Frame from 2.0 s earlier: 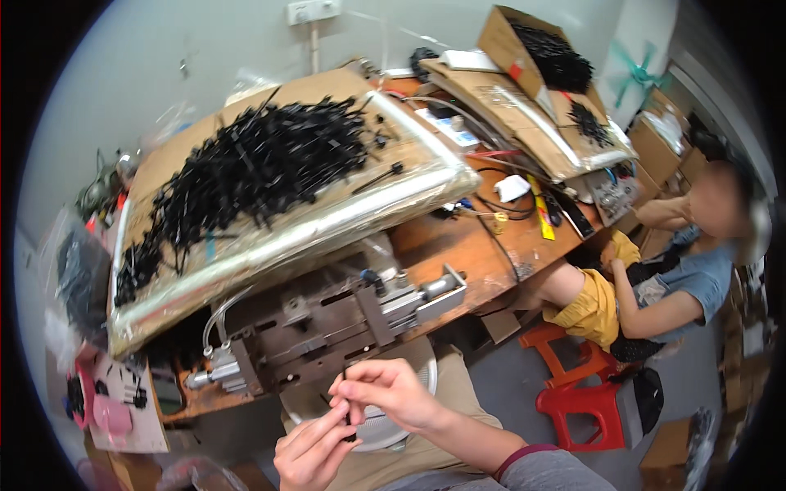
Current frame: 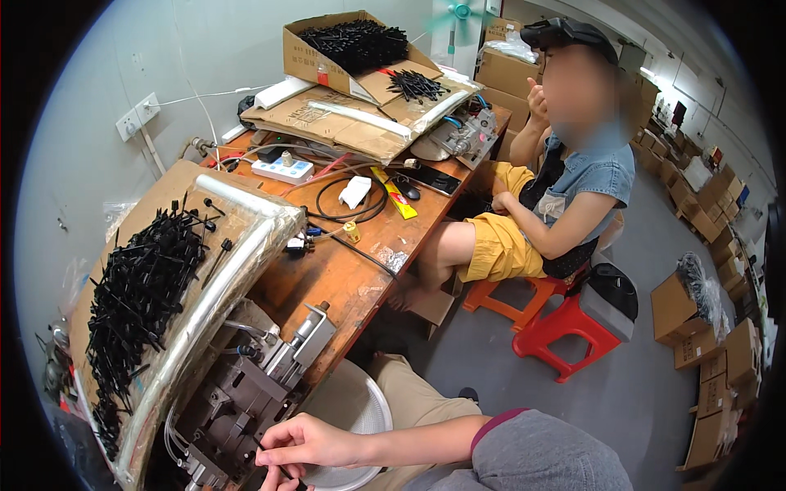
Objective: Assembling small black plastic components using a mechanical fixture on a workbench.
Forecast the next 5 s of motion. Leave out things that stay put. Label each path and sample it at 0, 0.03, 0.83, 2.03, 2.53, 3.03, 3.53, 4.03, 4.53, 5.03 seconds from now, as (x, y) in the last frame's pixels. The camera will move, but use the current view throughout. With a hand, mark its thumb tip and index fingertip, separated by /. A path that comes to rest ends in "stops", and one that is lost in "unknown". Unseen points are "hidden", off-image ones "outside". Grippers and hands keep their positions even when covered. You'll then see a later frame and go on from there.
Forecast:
black plastic applicator wand: (274, 458) (273, 459) (271, 472) (254, 458) (237, 421) (234, 419) (234, 421) (315, 468) (300, 477) hidden
black plastic applicator wand: (217, 261) (217, 261) (217, 261) (217, 261) (217, 261) (217, 261) (217, 261) (217, 261) (216, 264) (265, 427)
left hand: (301, 486)/(290, 480) (301, 486)/(291, 480) outside (291, 474)/(269, 469) (287, 451)/(272, 444) (285, 450)/(271, 444) (286, 448)/(272, 446) (362, 480)/(337, 461) outside/(333, 456) (300, 461)/(269, 450)
right hand: (261, 458)/(269, 466) (261, 458)/(270, 467) (267, 466)/(262, 472) (330, 484)/(316, 479) (340, 479)/(331, 476) (342, 487)/(334, 484) outside/(330, 488) (261, 330)/(249, 328) (226, 245)/(215, 248) (262, 439)/(266, 440)

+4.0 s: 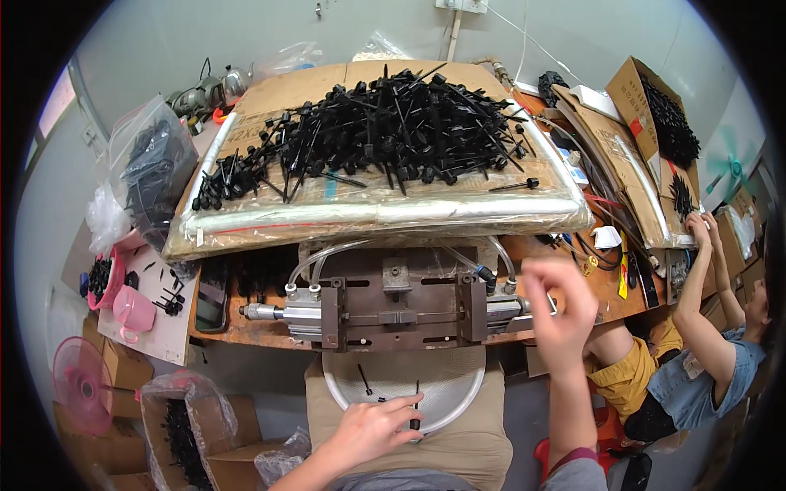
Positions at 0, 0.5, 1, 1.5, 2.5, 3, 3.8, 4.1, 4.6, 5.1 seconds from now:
black plastic applicator wand: (416, 406) (393, 400) hidden hidden hidden hidden hidden hidden hidden hidden
black plastic applicator wand: (516, 185) (511, 184) (441, 346) (411, 344) (402, 306) (424, 388) hidden hidden hidden hidden
black plastic applicator wand: hidden hidden hidden hidden hidden hidden (533, 193) (499, 256) (432, 359) (440, 367)
black plastic applicator wand: hidden hidden hidden hidden hidden hidden (539, 208) (507, 264) (446, 351) (460, 355)
left hand: (422, 442)/(424, 411) (441, 468)/(453, 414) (430, 397)/(431, 370) (409, 388)/(410, 370) (405, 361)/(406, 348) (420, 421)/(420, 407) (442, 420)/(442, 380) (423, 387)/(423, 358) (434, 400)/(440, 380) (434, 403)/(447, 384)
right hand: (530, 278)/(529, 269) (534, 182)/(522, 174) (433, 355)/(429, 357) (436, 356)/(433, 344) (457, 197)/(462, 170) (434, 186)/(444, 161) (541, 204)/(540, 189) (432, 365)/(439, 341) (427, 393)/(438, 377) (435, 399)/(449, 386)

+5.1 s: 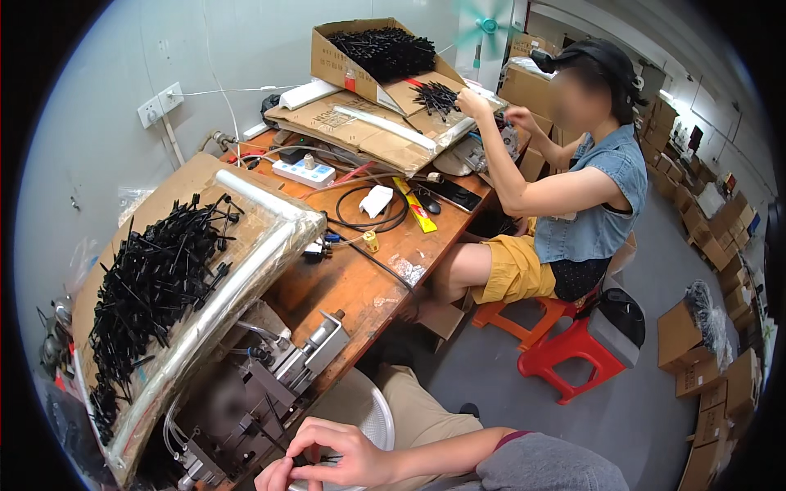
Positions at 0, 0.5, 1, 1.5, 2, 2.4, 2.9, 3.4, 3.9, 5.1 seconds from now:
black plastic applicator wand: (278, 447) (278, 450) (280, 452) (274, 454) (274, 455) (277, 464) (276, 456) stops
black plastic applicator wand: (282, 428) (281, 429) (283, 432) (279, 433) (278, 437) (339, 400) (443, 282) (470, 263) (487, 254) (500, 218)
right hand: (297, 470)/(295, 455) (301, 474)/(296, 460) (303, 475)/(300, 460) (297, 477)/(295, 463) (297, 479)/(296, 465) (327, 415)/(333, 394) (426, 310)/(439, 291) (444, 297)/(461, 277) (460, 285)/(476, 268) (474, 236)/(485, 225)

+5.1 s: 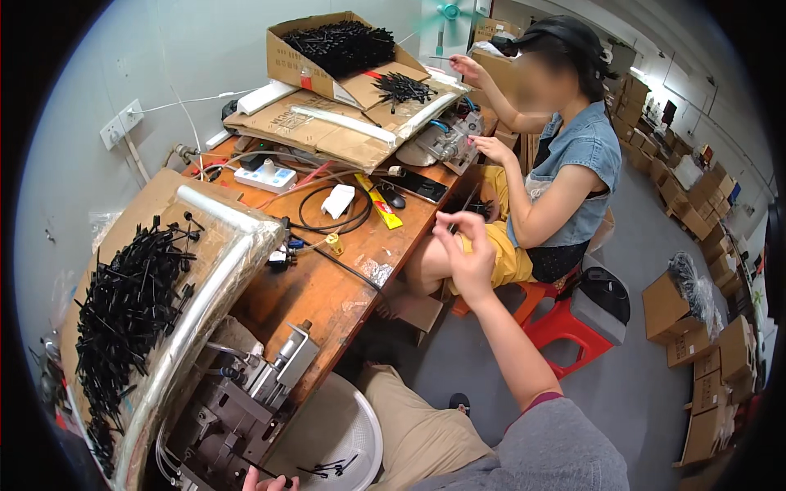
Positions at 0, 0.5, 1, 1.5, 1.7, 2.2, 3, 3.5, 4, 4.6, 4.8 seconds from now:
black plastic applicator wand: (263, 470) (264, 472) (270, 472) (232, 437) (231, 433) (232, 433) hidden hidden hidden hidden hidden
black plastic applicator wand: (464, 209) (502, 196) (406, 335) (327, 430) (325, 430) (306, 439) (247, 421) (269, 442) (296, 472) stops
left hand: (290, 479)/(279, 477) (291, 479)/(279, 477) (292, 483)/(276, 480) (274, 466)/(259, 461) (272, 465)/(258, 458) (273, 463)/(259, 457) outside outside stops
right hand: (438, 230)/(449, 217) (455, 223)/(474, 204) (390, 306)/(396, 284) (325, 473)/(309, 463) (325, 475)/(306, 464) (313, 482)/(296, 471) (272, 458)/(259, 453) (278, 476)/(263, 464) (157, 323)/(142, 300) (152, 299)/(146, 281) (141, 291)/(141, 286)

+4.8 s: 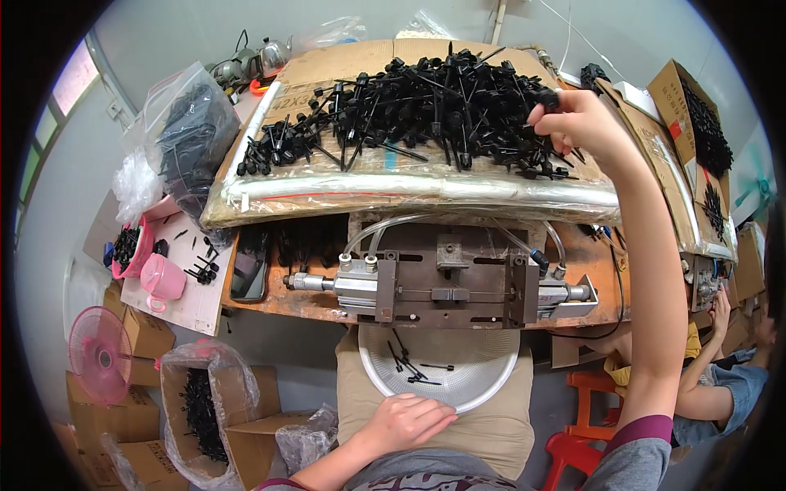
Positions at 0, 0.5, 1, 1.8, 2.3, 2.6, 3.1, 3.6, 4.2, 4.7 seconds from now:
black plastic applicator wand: (544, 104) (462, 341) (450, 290) (450, 286) hidden hidden hidden hidden hidden hidden
black plastic applicator wand: (556, 115) (469, 319) (511, 317) (478, 327) (463, 339) (473, 359) (471, 369) (475, 366) (467, 368) (463, 360)
left hand: (451, 416)/(449, 412) (461, 372)/(461, 344) (444, 346)/(450, 331) (445, 343)/(449, 328) (455, 380)/(458, 351) (462, 405)/(467, 379) (459, 411)/(465, 394) (453, 412)/(458, 397) (451, 408)/(455, 392) (447, 403)/(453, 383)
right hand: (539, 126)/(536, 121) (468, 339)/(465, 320) (483, 337)/(502, 304) (474, 365)/(480, 351) (453, 384)/(466, 363) (492, 328)/(472, 318) (489, 328)/(471, 338) (497, 324)/(478, 337) (488, 333)/(472, 343) (475, 341)/(461, 343)

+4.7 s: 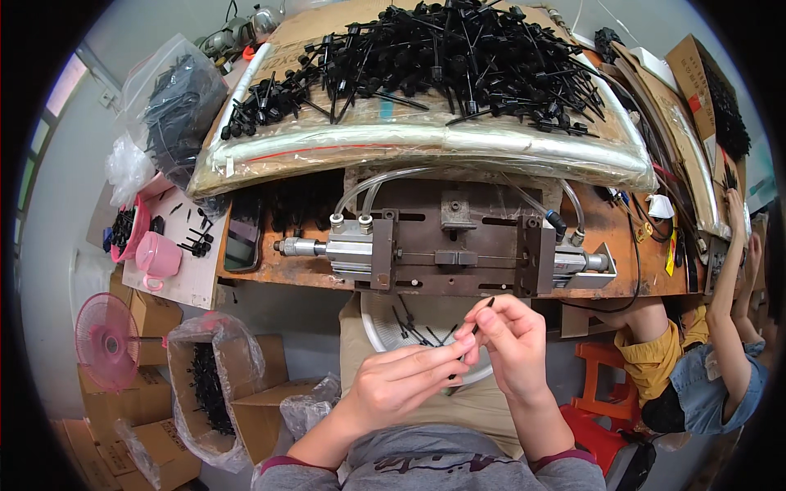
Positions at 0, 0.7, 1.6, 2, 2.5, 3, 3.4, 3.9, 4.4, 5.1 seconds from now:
black plastic applicator wand: (469, 338) (456, 246) (470, 326) (443, 330) (443, 330) hidden hidden hidden hidden hidden
black plastic applicator wand: hidden hidden hidden hidden (569, 110) (538, 203) (479, 334) (480, 340) (476, 337) (456, 248)
left hand: (452, 380)/(459, 360) (451, 311)/(455, 296) (459, 373)/(463, 353) (465, 388)/(469, 351) (459, 386)/(462, 368) (458, 349)/(457, 319) (468, 381)/(475, 355) (468, 388)/(477, 365) (466, 383)/(474, 361) (451, 311)/(453, 296)
right hand: (483, 313)/(468, 315) (480, 355)/(476, 348) unknown

